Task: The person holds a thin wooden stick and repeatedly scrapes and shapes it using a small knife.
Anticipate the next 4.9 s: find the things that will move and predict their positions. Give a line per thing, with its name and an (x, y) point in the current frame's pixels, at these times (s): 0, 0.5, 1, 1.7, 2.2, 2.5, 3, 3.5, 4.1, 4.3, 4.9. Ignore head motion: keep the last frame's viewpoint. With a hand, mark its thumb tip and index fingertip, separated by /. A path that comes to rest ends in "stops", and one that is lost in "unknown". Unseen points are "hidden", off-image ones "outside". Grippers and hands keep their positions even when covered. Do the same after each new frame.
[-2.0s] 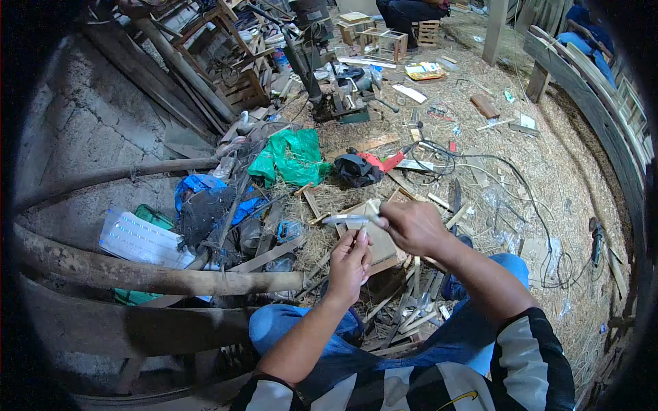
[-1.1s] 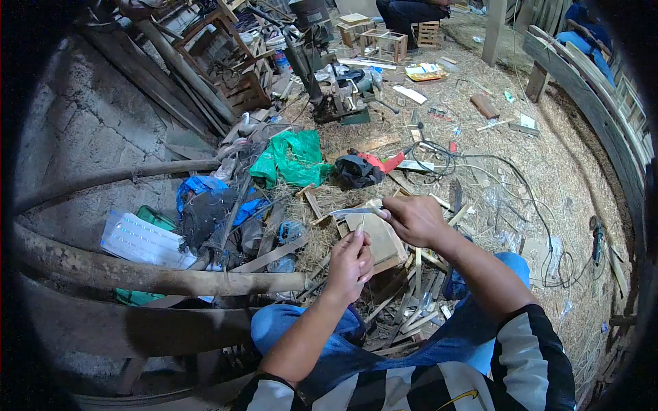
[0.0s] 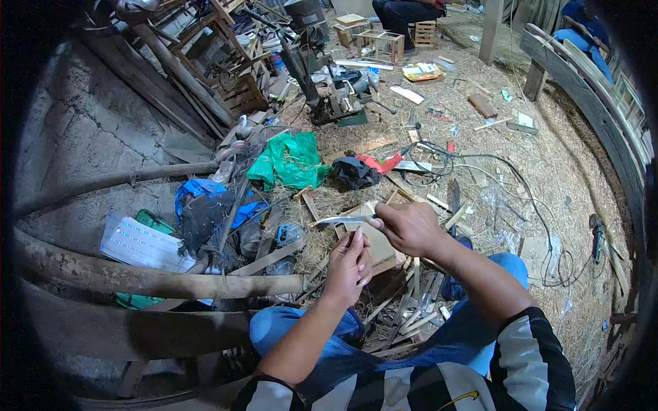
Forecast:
small knife: (354, 219) (354, 220) (372, 183) (376, 177) (375, 206) (396, 176) (385, 213) (379, 215) (348, 226) stops
thin wooden stick: (360, 229) (355, 231) (362, 226) (363, 229) (337, 227) (363, 233) (377, 240) (366, 245) (357, 230) stops
left hand: (356, 232)/(367, 244) (356, 232)/(365, 239) (359, 236)/(369, 245) (362, 240)/(377, 249) (340, 224)/(348, 219) (327, 227)/(358, 225) (371, 240)/(383, 252) (361, 233)/(375, 247) (352, 231)/(367, 235) stops
right hand: (375, 224)/(387, 218) (376, 221)/(386, 214) (390, 195)/(398, 192) (392, 192)/(398, 186) (364, 224)/(365, 232) (377, 203)/(380, 199) (370, 222)/(372, 210) (365, 225)/(371, 217) (370, 229)/(380, 225) stops

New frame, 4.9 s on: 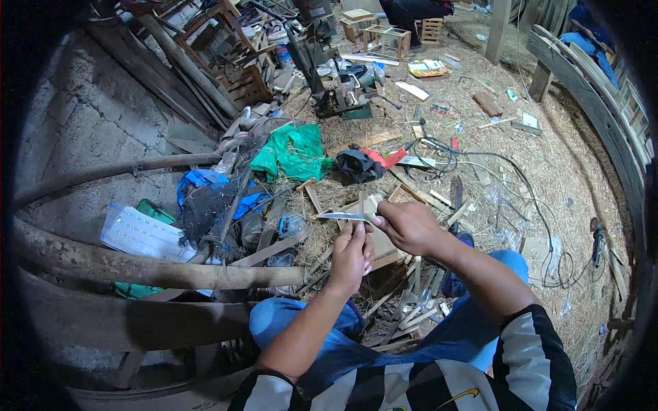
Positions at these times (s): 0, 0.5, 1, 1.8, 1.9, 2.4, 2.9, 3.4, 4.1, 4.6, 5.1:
small knife: (354, 217) (353, 223) (366, 203) (356, 213) (360, 213) (359, 199) (359, 228) (371, 207) (367, 214) (363, 220) (367, 215)
left hand: (359, 223)/(373, 229) (358, 224)/(368, 232) (346, 219)/(357, 230) (355, 221)/(364, 233) (360, 222)/(369, 236) (343, 222)/(352, 234) (360, 226)/(366, 239) (349, 221)/(353, 233) (359, 228)/(364, 241) (358, 223)/(369, 235) (363, 223)/(373, 237)
right hand: (378, 221)/(387, 216) (374, 222)/(387, 217) (385, 203)/(399, 199) (376, 213)/(390, 207) (379, 211)/(393, 204) (380, 215)/(388, 205) (381, 228)/(386, 223) (393, 204)/(396, 205) (425, 179)/(428, 180) (388, 222)/(390, 218) (390, 209)/(395, 210)

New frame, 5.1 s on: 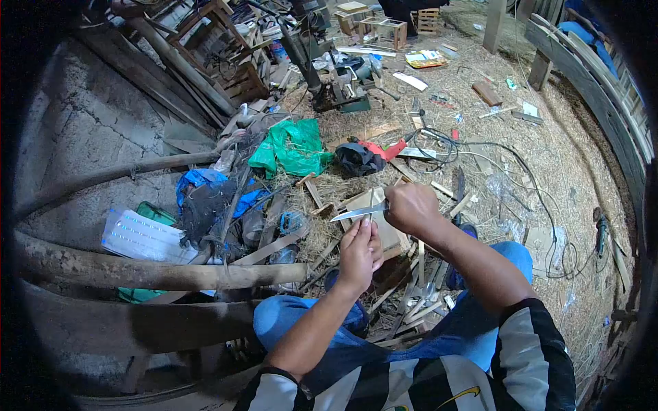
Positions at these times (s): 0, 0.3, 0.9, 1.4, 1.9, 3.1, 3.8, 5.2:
small knife: (368, 210) (413, 151) (370, 201) (360, 214) (381, 183) (377, 167) (397, 182) (366, 221)
thin wooden stick: (370, 211) (364, 215) (370, 213) (365, 214) (368, 212) (371, 217) (386, 223) (371, 217)
left hand: (364, 218)/(375, 233) (357, 225)/(365, 240) (364, 222)/(366, 237) (360, 220)/(368, 236) (358, 219)/(368, 236) (363, 222)/(374, 236) (383, 232)/(392, 242) (379, 230)/(388, 237)
right hand: (391, 203)/(396, 204) (426, 160)/(429, 161) (396, 201)/(400, 200) (390, 215)/(393, 213) (407, 188)/(412, 190) (384, 178)/(392, 183) (379, 186)/(389, 198) (390, 228)/(396, 220)

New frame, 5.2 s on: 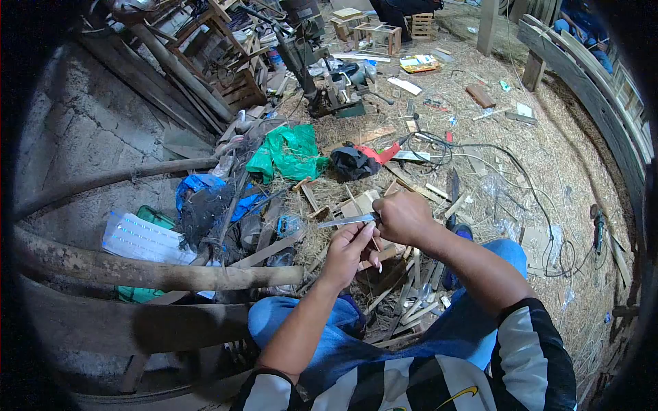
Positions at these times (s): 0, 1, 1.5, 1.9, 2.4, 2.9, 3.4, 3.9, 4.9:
small knife: (356, 219) (391, 171) (365, 225) (363, 226) (364, 226) (365, 227) (367, 223) (401, 189) (407, 180)
thin wooden stick: (360, 214) (396, 250) (365, 215) (367, 218) (368, 218) (366, 217) (371, 215) (357, 216) (366, 222)
left hand: (368, 226)/(377, 233) (397, 259)/(401, 271) (371, 227)/(382, 236) (374, 232)/(382, 244) (370, 231)/(376, 246) (366, 230)/(375, 243) (369, 228)/(375, 242) (358, 229)/(366, 241) (366, 232)/(374, 245)
right hand: (379, 225)/(386, 217) (405, 185)/(409, 185) (386, 224)/(391, 218) (387, 222)/(392, 217) (391, 220)/(395, 217) (391, 227)/(393, 223) (395, 216)/(398, 215) (411, 199)/(412, 199) (419, 180)/(421, 184)

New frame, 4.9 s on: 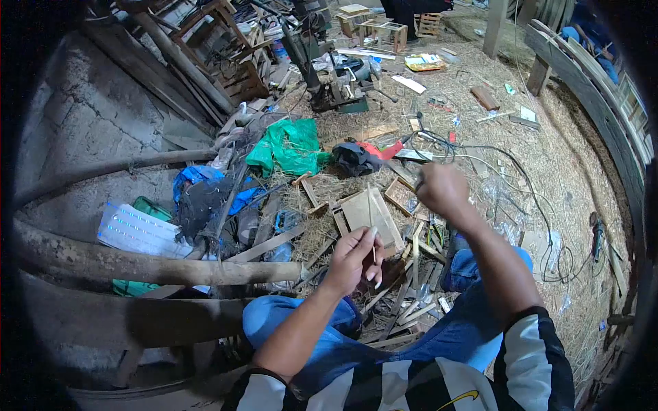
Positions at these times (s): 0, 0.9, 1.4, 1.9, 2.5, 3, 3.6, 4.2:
small knife: (413, 179) (379, 210) (365, 225) (367, 226) (370, 227) (371, 221) (367, 227) (377, 207)
thin wooden stick: (371, 221) (374, 219) (372, 215) (396, 246) (375, 215) stops
left hand: (370, 231)/(378, 245) (372, 226)/(379, 238) (372, 229)/(381, 237) (393, 251)/(396, 264) (377, 231)/(387, 235) (375, 228)/(382, 238) (375, 233)/(383, 237) (372, 228)/(380, 235)
right hand: (426, 180)/(427, 184) (409, 210)/(411, 211) (392, 226)/(401, 225) (427, 184)/(428, 186) (399, 229)/(404, 227) (403, 220)/(405, 219) (393, 231)/(399, 227) (407, 207)/(411, 208)

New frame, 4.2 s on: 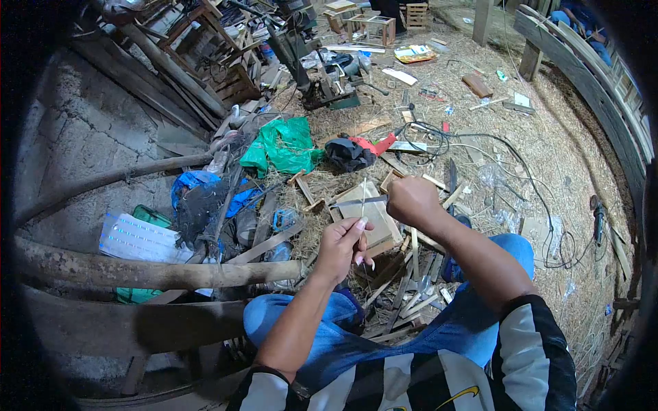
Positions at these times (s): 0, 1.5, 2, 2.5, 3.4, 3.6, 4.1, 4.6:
small knife: (368, 200) (381, 192) (362, 221) (402, 177) (383, 191) (360, 222) (361, 221) (383, 194)
left hand: (362, 221)/(372, 228) (373, 228)/(382, 237) (370, 226)/(379, 232) (365, 227)/(376, 233) (369, 227)/(380, 231) (363, 226)/(373, 224) (368, 227)/(378, 228) (366, 227)/(377, 228)
right hand: (399, 199)/(402, 200) (404, 197)/(408, 198) (393, 219)/(398, 219) (416, 179)/(419, 180) (404, 196)/(407, 197) (389, 221)/(393, 219) (390, 217)/(395, 216) (404, 199)/(406, 197)

